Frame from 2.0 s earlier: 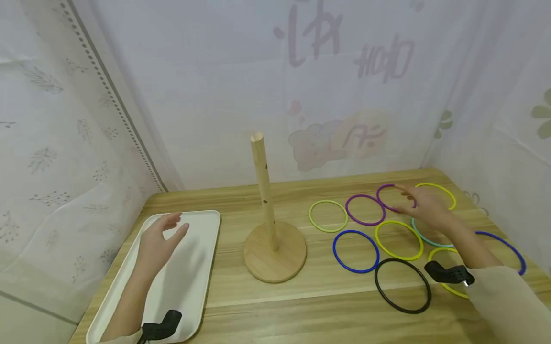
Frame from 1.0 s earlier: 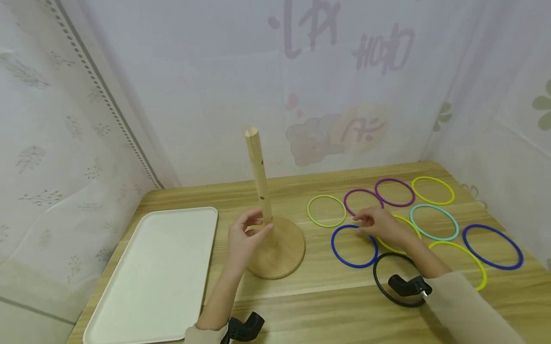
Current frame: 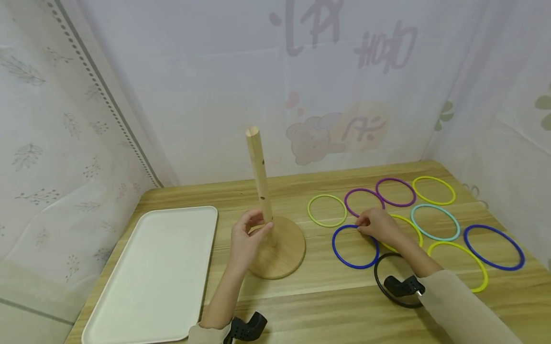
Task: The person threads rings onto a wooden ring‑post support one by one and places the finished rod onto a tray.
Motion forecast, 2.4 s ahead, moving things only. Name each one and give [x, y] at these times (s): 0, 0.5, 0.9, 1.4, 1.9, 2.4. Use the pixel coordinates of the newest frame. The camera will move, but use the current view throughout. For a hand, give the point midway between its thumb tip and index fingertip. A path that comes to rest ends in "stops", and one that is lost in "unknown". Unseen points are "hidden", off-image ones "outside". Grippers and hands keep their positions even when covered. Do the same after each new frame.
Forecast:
small blue ring: [356, 247] [354, 241] [350, 232] [341, 202] [326, 157] [306, 116]
right hand: [353, 229] [354, 222] [355, 214] [351, 185] [338, 135] [320, 88]

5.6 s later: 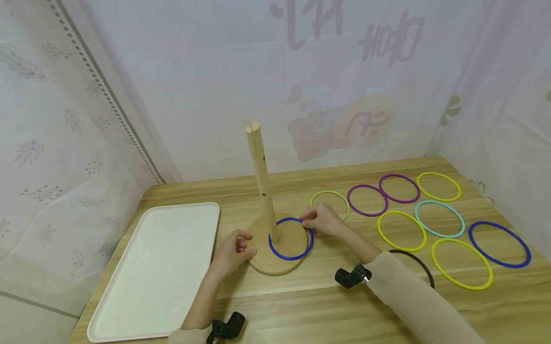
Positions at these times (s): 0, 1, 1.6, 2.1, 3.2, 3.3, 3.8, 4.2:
light green ring: [330, 206] [330, 206] [329, 207] [329, 205] [322, 170] [322, 162] [315, 110] [296, 98]
right hand: [296, 224] [333, 188] [331, 195] [331, 192] [326, 149] [327, 140] [325, 76] [302, 59]

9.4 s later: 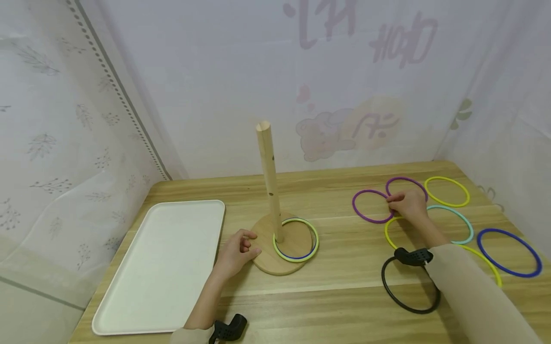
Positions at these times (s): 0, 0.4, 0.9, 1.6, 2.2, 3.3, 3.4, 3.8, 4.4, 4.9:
purple ring: [373, 206] [372, 203] [364, 192] [343, 161] [315, 100] [288, 197] [290, 203] [293, 219] [295, 234] [295, 237]
right hand: [386, 203] [384, 197] [376, 182] [358, 143] [341, 74] [296, 179] [298, 184] [299, 201] [300, 217] [302, 222]

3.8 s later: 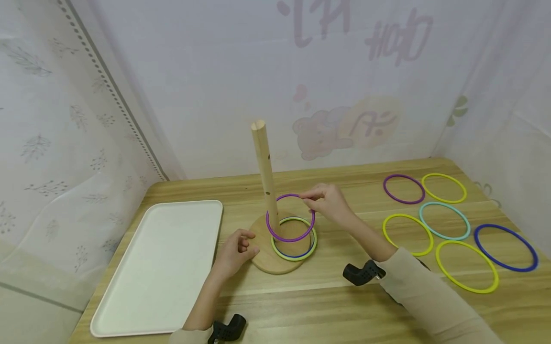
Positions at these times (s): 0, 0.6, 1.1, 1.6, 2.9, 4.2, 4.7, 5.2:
purple ring: [291, 217] [294, 232] stops
yellow ring: [408, 234] [408, 234] [408, 234] [408, 234] [408, 234] [394, 219] [378, 199] [342, 165]
right hand: [297, 200] [298, 215] [300, 220] [306, 218] [403, 215] [400, 202] [386, 180] [354, 142]

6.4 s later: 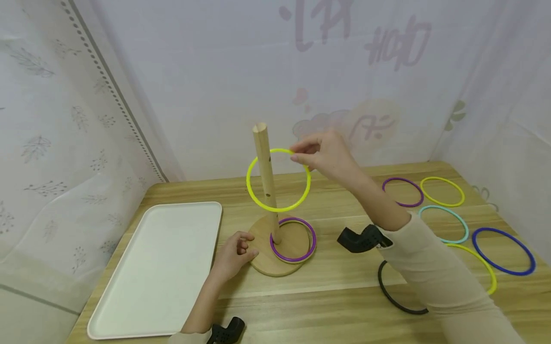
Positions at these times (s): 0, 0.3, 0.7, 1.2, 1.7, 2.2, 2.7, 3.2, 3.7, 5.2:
yellow ring: [278, 180] [283, 207] [291, 231] [293, 235] stops
black ring: [407, 285] [407, 285] [407, 285] [407, 285] [407, 285] [407, 285] [407, 285] [407, 285] [407, 285] [360, 204]
right hand: [285, 155] [287, 185] [295, 212] [298, 219] [299, 221] [321, 215] [373, 243] [398, 263] [399, 264] [371, 185]

